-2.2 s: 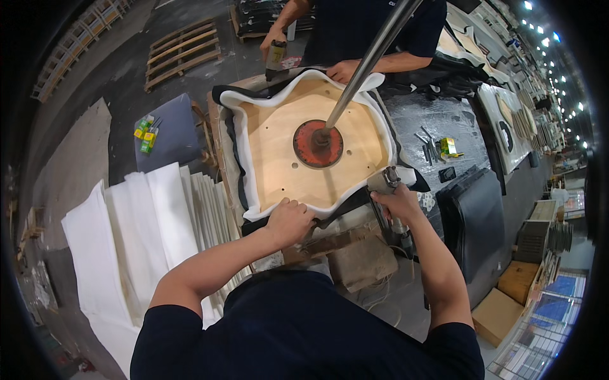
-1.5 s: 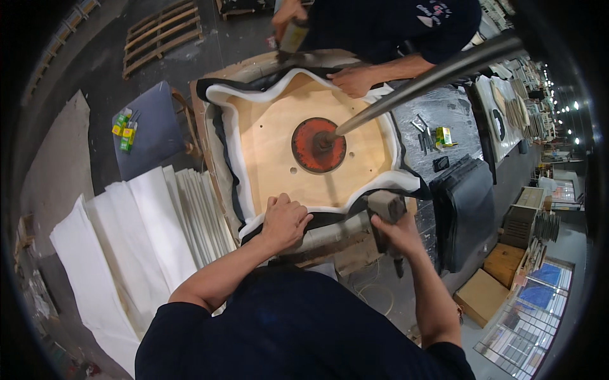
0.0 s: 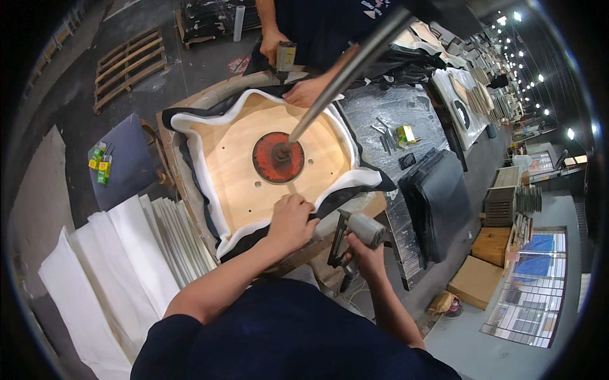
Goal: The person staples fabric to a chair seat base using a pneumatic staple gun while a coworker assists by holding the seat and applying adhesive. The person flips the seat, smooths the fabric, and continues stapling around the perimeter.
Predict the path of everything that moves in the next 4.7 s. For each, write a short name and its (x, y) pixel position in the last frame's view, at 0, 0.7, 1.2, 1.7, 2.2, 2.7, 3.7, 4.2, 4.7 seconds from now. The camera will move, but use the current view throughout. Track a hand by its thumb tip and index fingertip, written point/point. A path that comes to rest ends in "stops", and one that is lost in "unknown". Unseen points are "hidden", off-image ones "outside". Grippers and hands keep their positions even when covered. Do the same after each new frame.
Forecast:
grey pneumatic staple gun: (358, 237) (352, 207) (352, 205) (351, 210) (349, 206) (352, 217) (343, 213) (348, 215) (347, 218)
left hand: (317, 222)/(311, 211) (325, 205)/(321, 203) (325, 208)/(319, 204) (325, 207)/(319, 202) (320, 220)/(311, 209) (320, 221)/(314, 212) (318, 214)/(314, 207) (305, 223)/(302, 213) (316, 223)/(307, 215)
right hand: (349, 237)/(353, 223) (340, 207)/(341, 206) (336, 207)/(339, 200) (337, 212)/(339, 205) (335, 211)/(337, 204) (340, 221)/(343, 202) (331, 220)/(333, 203) (334, 218)/(337, 202) (335, 221)/(338, 207)

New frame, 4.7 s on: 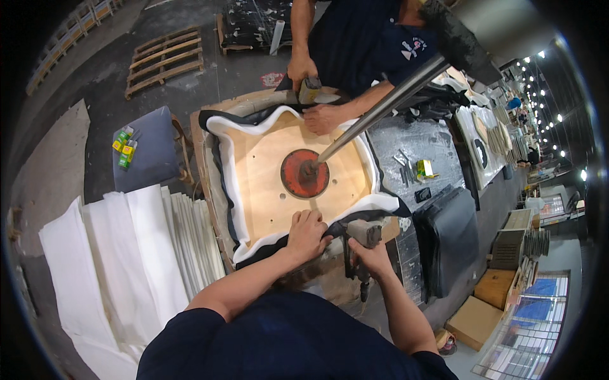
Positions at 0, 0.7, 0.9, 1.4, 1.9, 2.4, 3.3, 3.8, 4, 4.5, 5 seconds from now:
grey pneumatic staple gun: (362, 239) (355, 238) (354, 237) (353, 234) (350, 240) (350, 240) (350, 238) (346, 239) (345, 240) (351, 238) (342, 242)
left hand: (331, 240)/(324, 231) (330, 233)/(325, 228) (330, 234)/(325, 230) (328, 235)/(320, 227) (324, 234)/(322, 228) (321, 235)/(316, 225) (318, 232)/(314, 227) (319, 232)/(315, 230) (318, 232)/(314, 230) (319, 239)/(308, 211) (318, 239)/(307, 205)
right hand: (349, 240)/(354, 228) (343, 239)/(346, 233) (341, 240)/(345, 238) (340, 238)/(343, 233) (337, 243)/(340, 236) (338, 243)/(339, 238) (336, 240)/(339, 238) (333, 243)/(334, 237) (333, 245)/(334, 236) (336, 241)/(338, 235) (328, 247)/(332, 237)

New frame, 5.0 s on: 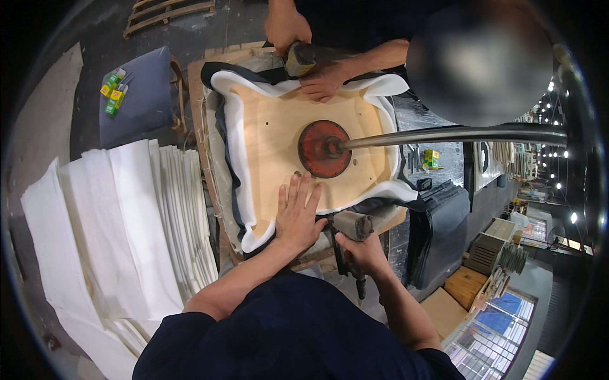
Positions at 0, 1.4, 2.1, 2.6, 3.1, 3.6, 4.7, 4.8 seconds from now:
grey pneumatic staple gun: (351, 233) (347, 236) (333, 269) (338, 289) (358, 272) (367, 266) (337, 252) (336, 252)
left hand: (323, 222)/(319, 184) (310, 212)/(308, 177) (298, 212)/(303, 191) (344, 228)/(353, 206) (303, 239)/(312, 217) (346, 225)/(350, 206) (241, 213)/(230, 214) (241, 213)/(230, 213)
right hand: (336, 235)/(340, 223) (334, 233)/(333, 228) (316, 276)/(331, 251) (323, 290)/(343, 275) (345, 275)/(360, 259) (354, 268)/(367, 251) (321, 259)/(335, 234) (321, 258)/(334, 234)

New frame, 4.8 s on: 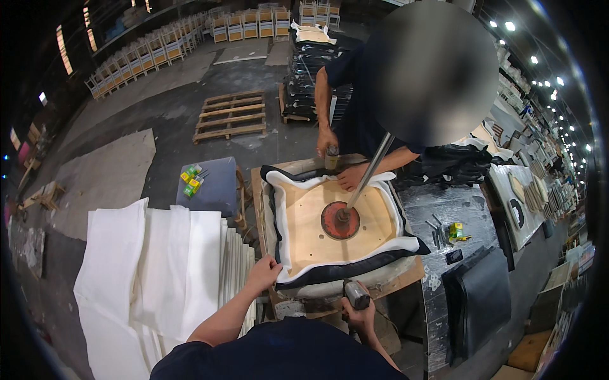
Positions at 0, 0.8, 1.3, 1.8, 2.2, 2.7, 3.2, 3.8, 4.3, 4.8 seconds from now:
grey pneumatic staple gun: (356, 295) (356, 292) (357, 292) (357, 291) (358, 292) (358, 296) (354, 325) (362, 314) (376, 304) (380, 303)
left hand: (282, 264)/(274, 265) (284, 259)/(275, 262) (285, 259)/(275, 264) (285, 259)/(274, 264) (285, 259)/(274, 264) (284, 261)/(273, 267) (299, 287)/(290, 286) (313, 280)/(313, 273) (352, 282)/(353, 275) (351, 284)/(348, 280)
right hand: (342, 299)/(354, 283) (342, 295)/(353, 281) (343, 295)/(355, 281) (343, 295)/(356, 280) (344, 296)/(356, 281) (345, 298)/(359, 282) (336, 327)/(354, 310) (348, 314)/(363, 300) (365, 305)/(379, 291) (371, 303)/(380, 291)

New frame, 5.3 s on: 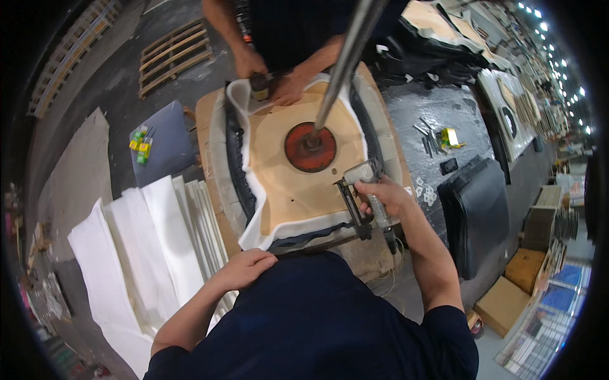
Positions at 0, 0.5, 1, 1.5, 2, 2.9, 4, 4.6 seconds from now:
grey pneumatic staple gun: (364, 193) (354, 181) (357, 185) (357, 185) (357, 185) (354, 187) (370, 226) (367, 224)
left hand: (276, 262)/(278, 262) (275, 257)/(279, 261) (308, 237)/(298, 230) (304, 241)/(290, 236) (304, 242)/(289, 237) (337, 232)/(333, 221) (344, 219)/(338, 216) (345, 218)/(341, 217)
right hand: (355, 183)/(355, 186) (348, 211)/(349, 202) (337, 230)/(336, 228) (344, 234)/(341, 232) (344, 229)/(347, 227) (364, 190)/(374, 180) (358, 229)/(360, 226) (355, 229)/(360, 225)

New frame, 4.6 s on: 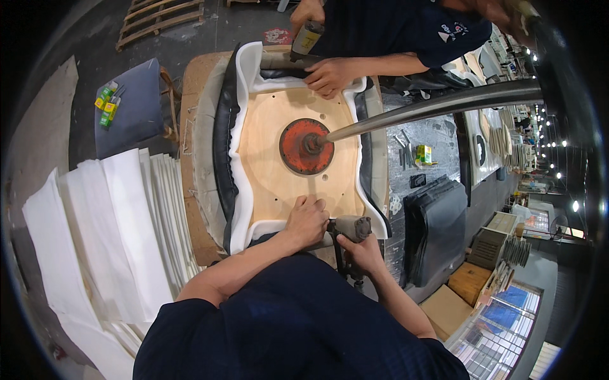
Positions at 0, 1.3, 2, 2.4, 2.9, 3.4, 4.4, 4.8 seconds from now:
grey pneumatic staple gun: (350, 235) (347, 228) (316, 244) (310, 241) (332, 258) (351, 246) (349, 233) (342, 233)
left hand: (327, 223)/(322, 221) (277, 237)/(269, 230) (282, 223)/(271, 225) (285, 224)/(276, 228) (305, 228)/(305, 215) (323, 231)/(323, 213) (320, 225)/(319, 216) (317, 223)/(316, 216)
right hand: (338, 238)/(341, 234) (332, 231)/(341, 224) (303, 245)/(304, 240) (294, 239)/(297, 237) (320, 252)/(322, 248) (341, 242)/(341, 241) (335, 235)/(338, 227) (331, 233)/(333, 230)

